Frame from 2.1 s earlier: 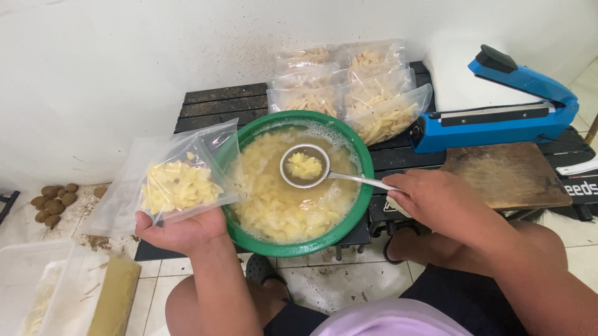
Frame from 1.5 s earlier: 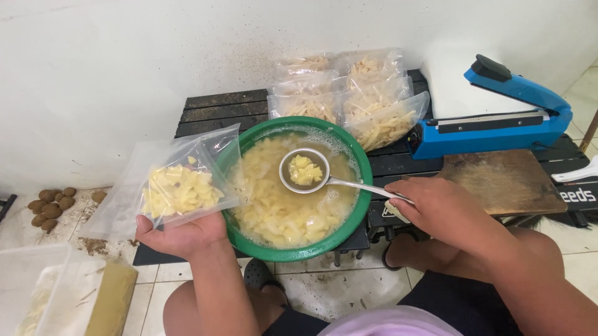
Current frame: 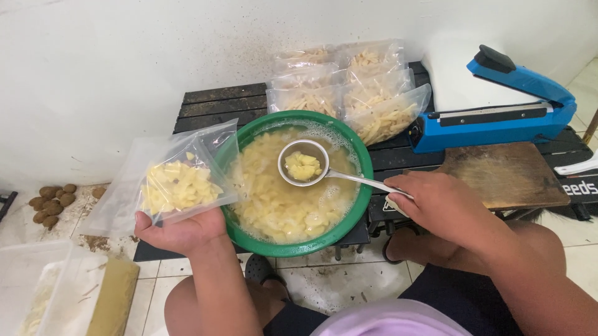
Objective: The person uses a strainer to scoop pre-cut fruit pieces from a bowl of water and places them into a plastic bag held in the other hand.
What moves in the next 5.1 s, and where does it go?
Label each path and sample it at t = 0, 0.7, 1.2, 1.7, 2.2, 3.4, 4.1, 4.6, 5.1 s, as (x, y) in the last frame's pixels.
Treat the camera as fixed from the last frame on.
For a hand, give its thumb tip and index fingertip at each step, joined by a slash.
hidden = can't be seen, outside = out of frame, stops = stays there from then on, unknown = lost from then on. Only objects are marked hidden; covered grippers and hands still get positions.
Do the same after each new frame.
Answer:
scoop of yellow fruit pieces: (303, 166) (306, 168) (303, 170) (300, 165) (300, 160) (301, 160) (302, 152) stops
right hand: (393, 197)/(386, 184) (396, 199)/(391, 186) (395, 202)/(389, 189) (387, 211)/(384, 198) (387, 207)/(383, 192) (385, 205)/(380, 192) (389, 202)/(384, 189) (392, 202)/(387, 187) (388, 205)/(381, 190)

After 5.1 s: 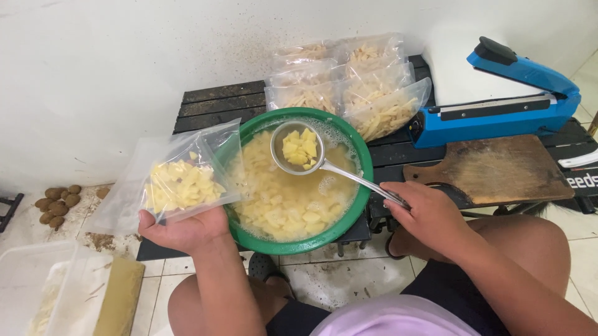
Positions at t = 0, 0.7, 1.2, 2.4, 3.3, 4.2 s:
metal strainer with long handle: (322, 162) (323, 166) (327, 158) (317, 173) (322, 161) (318, 168)
scoop of yellow fruit pieces: (300, 148) (302, 156) (306, 147) (297, 163) (302, 151) (296, 158)

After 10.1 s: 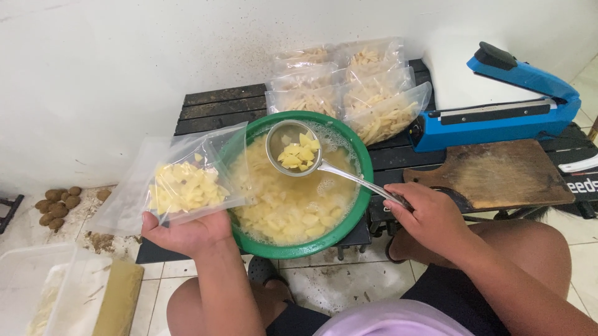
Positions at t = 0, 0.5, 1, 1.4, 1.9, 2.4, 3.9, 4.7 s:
metal strainer with long handle: (320, 164) (318, 168) (327, 158) (335, 149) (329, 153) (323, 157) (334, 148) (322, 159)
scoop of yellow fruit pieces: (299, 153) (297, 156) (307, 146) (316, 137) (310, 139) (301, 144) (313, 135) (302, 148)
right hand: (389, 199)/(386, 186) (388, 204)/(385, 190) (394, 195)/(393, 182) (399, 189)/(399, 176) (394, 192)/(393, 179) (392, 198)/(390, 183) (394, 190)/(394, 177) (386, 197)/(384, 184)

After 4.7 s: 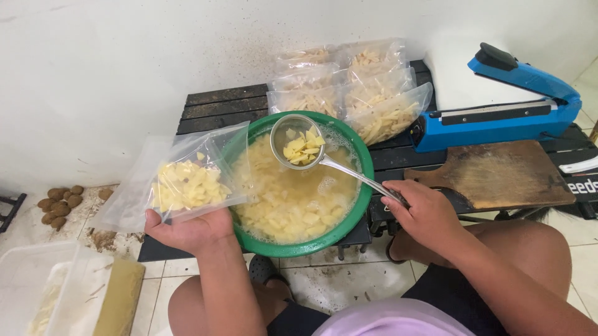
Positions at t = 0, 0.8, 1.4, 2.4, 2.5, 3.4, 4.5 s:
metal strainer with long handle: (322, 159) (322, 166) (325, 159) (319, 163) (322, 161) (295, 173) (226, 164)
scoop of yellow fruit pieces: (303, 147) (303, 156) (307, 148) (300, 152) (302, 149) (267, 165) (197, 170)
left hand: (142, 211)/(160, 165) (138, 212)/(157, 164) (139, 213)/(157, 167) (138, 213)/(157, 168) (141, 212)/(158, 167) (139, 219)/(158, 166) (165, 203)/(177, 166)
right hand: (386, 197)/(384, 184) (383, 205)/(380, 191) (389, 198)/(387, 184) (386, 204)/(383, 189) (388, 202)/(386, 188) (381, 202)/(373, 188) (325, 193)/(301, 180)

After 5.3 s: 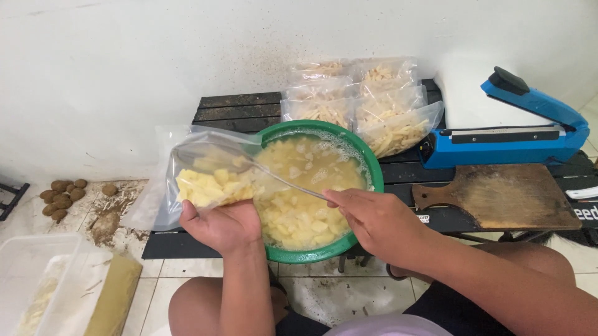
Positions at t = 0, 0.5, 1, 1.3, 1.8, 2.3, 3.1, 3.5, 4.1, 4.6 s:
metal strainer with long handle: (249, 161) (247, 162) (246, 179) (246, 171) (248, 167) (252, 168) (249, 159) (255, 156) (254, 156) (261, 153)
clear plastic bag of yellow fruit pieces: (207, 178) (206, 179) (200, 181) (205, 180) (210, 181) (213, 182) (213, 179) (213, 179) (213, 177) (220, 171)
left hand: (182, 197)/(188, 165) (185, 199)/(185, 168) (185, 206)/(187, 170) (179, 206)/(191, 159) (168, 217)/(191, 160) (168, 210)/(191, 168) (165, 207)/(190, 164) (166, 205)/(191, 162) (166, 202)/(189, 160) (181, 189)/(200, 159)
right hand: (345, 208)/(322, 191) (347, 209)/(325, 192) (342, 228)/(322, 205) (343, 230)/(326, 205) (352, 216)/(328, 197) (347, 211)/(323, 195) (347, 207)/(327, 193) stops

